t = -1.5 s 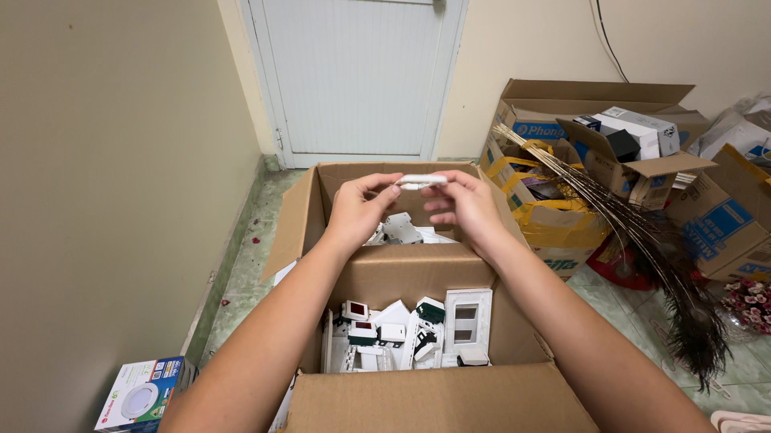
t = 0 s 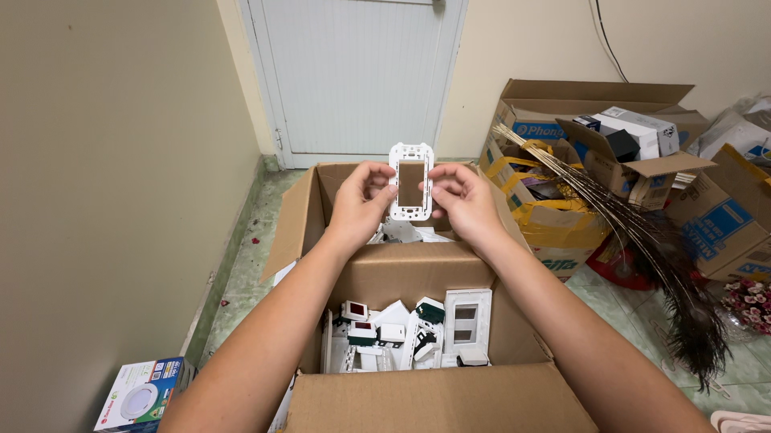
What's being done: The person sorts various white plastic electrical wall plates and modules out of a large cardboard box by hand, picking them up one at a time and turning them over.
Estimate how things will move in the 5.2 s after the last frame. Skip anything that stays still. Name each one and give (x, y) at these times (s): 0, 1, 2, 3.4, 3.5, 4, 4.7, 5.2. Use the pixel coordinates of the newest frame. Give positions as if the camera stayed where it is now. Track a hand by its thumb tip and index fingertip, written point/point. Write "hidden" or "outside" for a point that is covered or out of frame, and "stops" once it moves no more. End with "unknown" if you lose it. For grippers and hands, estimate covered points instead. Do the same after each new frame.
left hand: (393, 189)/(393, 176) (390, 192)/(382, 175) (400, 197)/(394, 175) (397, 196)/(389, 173) (397, 196)/(393, 175) (394, 194)/(397, 182) (383, 167)/(397, 177) (391, 193)/(387, 178)
right hand: (431, 190)/(429, 172) (418, 199)/(424, 179) (420, 195)/(424, 180) (424, 195)/(434, 174) (423, 194)/(428, 173) (422, 193)/(424, 177) (427, 189)/(425, 176) (418, 196)/(423, 178)

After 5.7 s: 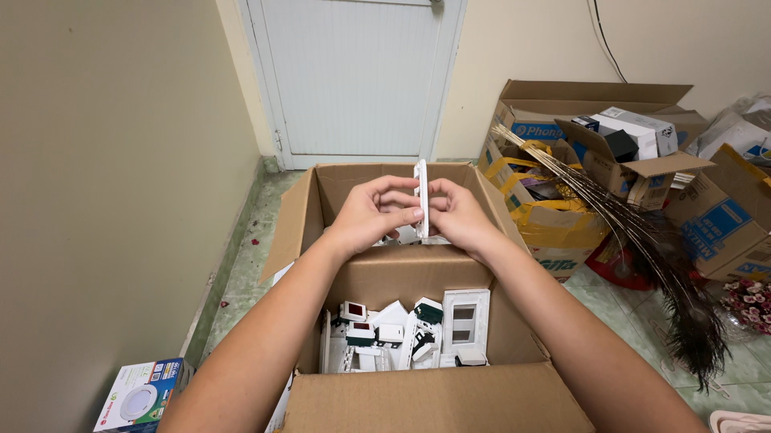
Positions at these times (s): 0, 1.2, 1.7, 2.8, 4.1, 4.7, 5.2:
white rounded perforated mounting frame: (423, 200) (393, 232) stops
white rectangular single-window cover plate: (464, 322) (464, 322) (464, 322) (416, 256) (422, 181) (413, 181) (413, 176)
left hand: (425, 215)/(420, 185) (373, 175)/(367, 181) (380, 174)/(388, 197) (391, 197)/(391, 191) (395, 191)/(399, 181) (392, 192)/(394, 177) (379, 166)/(395, 179)
right hand: (413, 211)/(417, 196) (407, 222)/(401, 224) (401, 223)/(393, 212) (453, 224)/(440, 227) (427, 188)/(431, 172) (437, 187)/(436, 172) (430, 187)/(428, 173)

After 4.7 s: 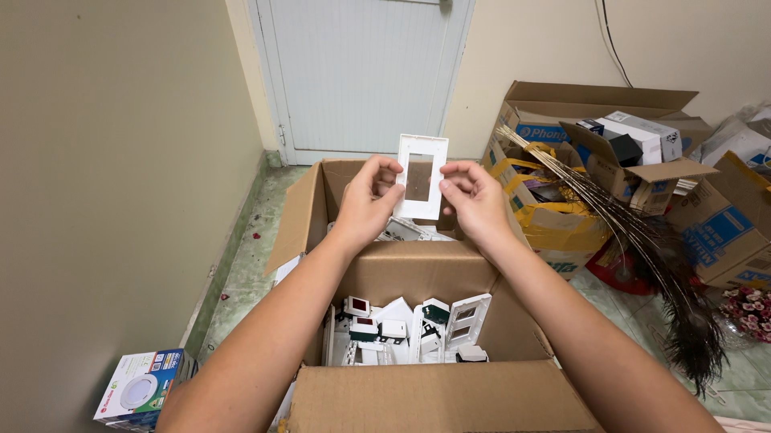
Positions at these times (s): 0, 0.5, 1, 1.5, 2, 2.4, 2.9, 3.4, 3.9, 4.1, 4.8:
white rectangular single-window cover plate: (419, 177) (419, 171) (417, 182) (432, 195) (419, 184) (417, 191) (418, 186) (425, 183) (421, 184) stops
left hand: (398, 188)/(400, 173) (387, 161)/(401, 175) (396, 186)/(390, 166) (429, 209)/(429, 178) (410, 193)/(405, 173) (405, 196)/(406, 176) (402, 189)/(402, 178) (397, 188)/(408, 179) (406, 193)/(398, 173) (404, 191)/(401, 173) (403, 190)/(397, 168)
right hand: (442, 184)/(443, 169) (436, 184)/(434, 170) (429, 190)/(436, 170) (425, 207)/(427, 187) (432, 192)/(443, 173) (416, 204)/(429, 179) (425, 187)/(433, 179) (452, 184)/(441, 175) (432, 191)/(442, 176) (433, 189)/(438, 174) (438, 188)/(447, 166)

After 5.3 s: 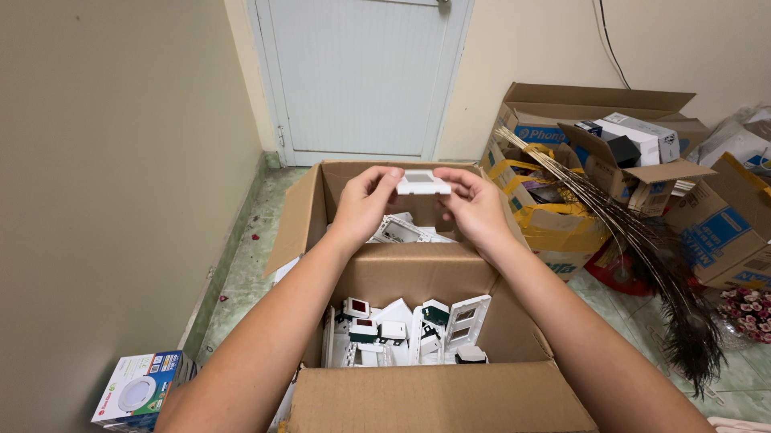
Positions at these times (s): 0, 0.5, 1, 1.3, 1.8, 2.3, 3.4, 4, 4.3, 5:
white rectangular single-window cover plate: (422, 180) (418, 183) (427, 192) (423, 191) (419, 184) (419, 196) (418, 186) (423, 193) (420, 184) (421, 177)
left hand: (396, 172)/(402, 174) (401, 188)/(393, 165) (430, 211)/(424, 174) (428, 206)/(420, 171) (404, 194)/(400, 172) (413, 201)/(416, 182) (403, 197)/(396, 171) (403, 196)/(403, 185) (403, 193)/(398, 174) (389, 165)/(404, 181)
right hand: (438, 192)/(435, 172) (436, 189)/(437, 173) (432, 204)/(433, 186) (432, 201)/(436, 182) (432, 192)/(436, 178) (413, 212)/(419, 194) (429, 198)/(441, 175) (430, 201)/(433, 181) (435, 191)/(442, 176) (435, 190)/(429, 179)

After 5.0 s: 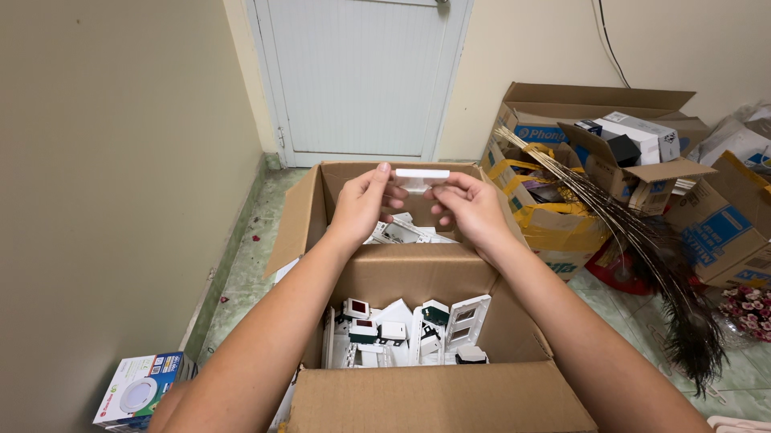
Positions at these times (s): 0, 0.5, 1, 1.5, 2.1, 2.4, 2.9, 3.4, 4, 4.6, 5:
white rectangular single-window cover plate: (420, 178) (416, 185) (434, 196) (420, 188) (419, 199) (423, 183) (417, 188) (423, 185) (418, 184) (424, 183) (417, 186)
left hand: (388, 166)/(403, 181) (399, 191)/(399, 177) (427, 216)/(430, 187) (406, 194)/(401, 178) (413, 208)/(418, 193) (405, 193)/(404, 183) (406, 196)/(396, 177) (409, 198)/(404, 183) (404, 192)/(396, 171) (396, 172)/(405, 180) (400, 189)/(392, 169)
right hand: (435, 190)/(429, 180) (430, 201)/(436, 182) (423, 211)/(429, 188) (427, 200)/(439, 181) (414, 210)/(428, 194) (434, 189)/(437, 184) (432, 197)/(436, 183) (431, 198)/(435, 183) (435, 192)/(444, 171) (449, 178)/(433, 180) (433, 193)/(434, 179)

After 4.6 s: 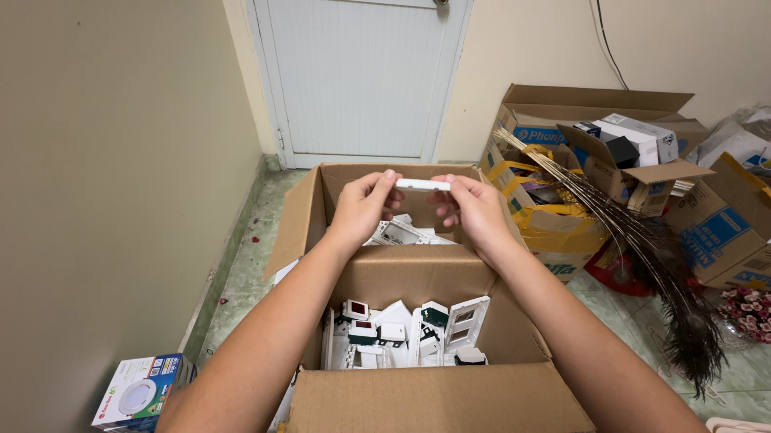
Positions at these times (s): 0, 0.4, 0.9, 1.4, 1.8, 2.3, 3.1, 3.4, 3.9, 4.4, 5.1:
white rectangular single-window cover plate: (423, 184) (416, 187) (429, 199) (418, 190) (416, 205) (420, 182) (416, 190) (419, 196) (416, 188) (417, 191) (430, 195)
left hand: (395, 173)/(404, 181) (399, 190)/(391, 171) (429, 217)/(426, 180) (404, 193)/(401, 175) (407, 204)/(415, 188) (400, 192)/(398, 181) (401, 198)/(399, 181) (403, 201)/(402, 188) (399, 192)/(398, 181) (396, 174)/(403, 180) (423, 210)/(422, 180)
right hand: (448, 179)/(432, 181) (432, 194)/(433, 180) (431, 213)/(424, 193) (431, 198)/(432, 186) (411, 219)/(416, 203) (436, 192)/(435, 187) (427, 201)/(435, 180) (428, 203)/(433, 187) (437, 194)/(435, 182) (443, 179)/(431, 184) (427, 213)/(426, 195)

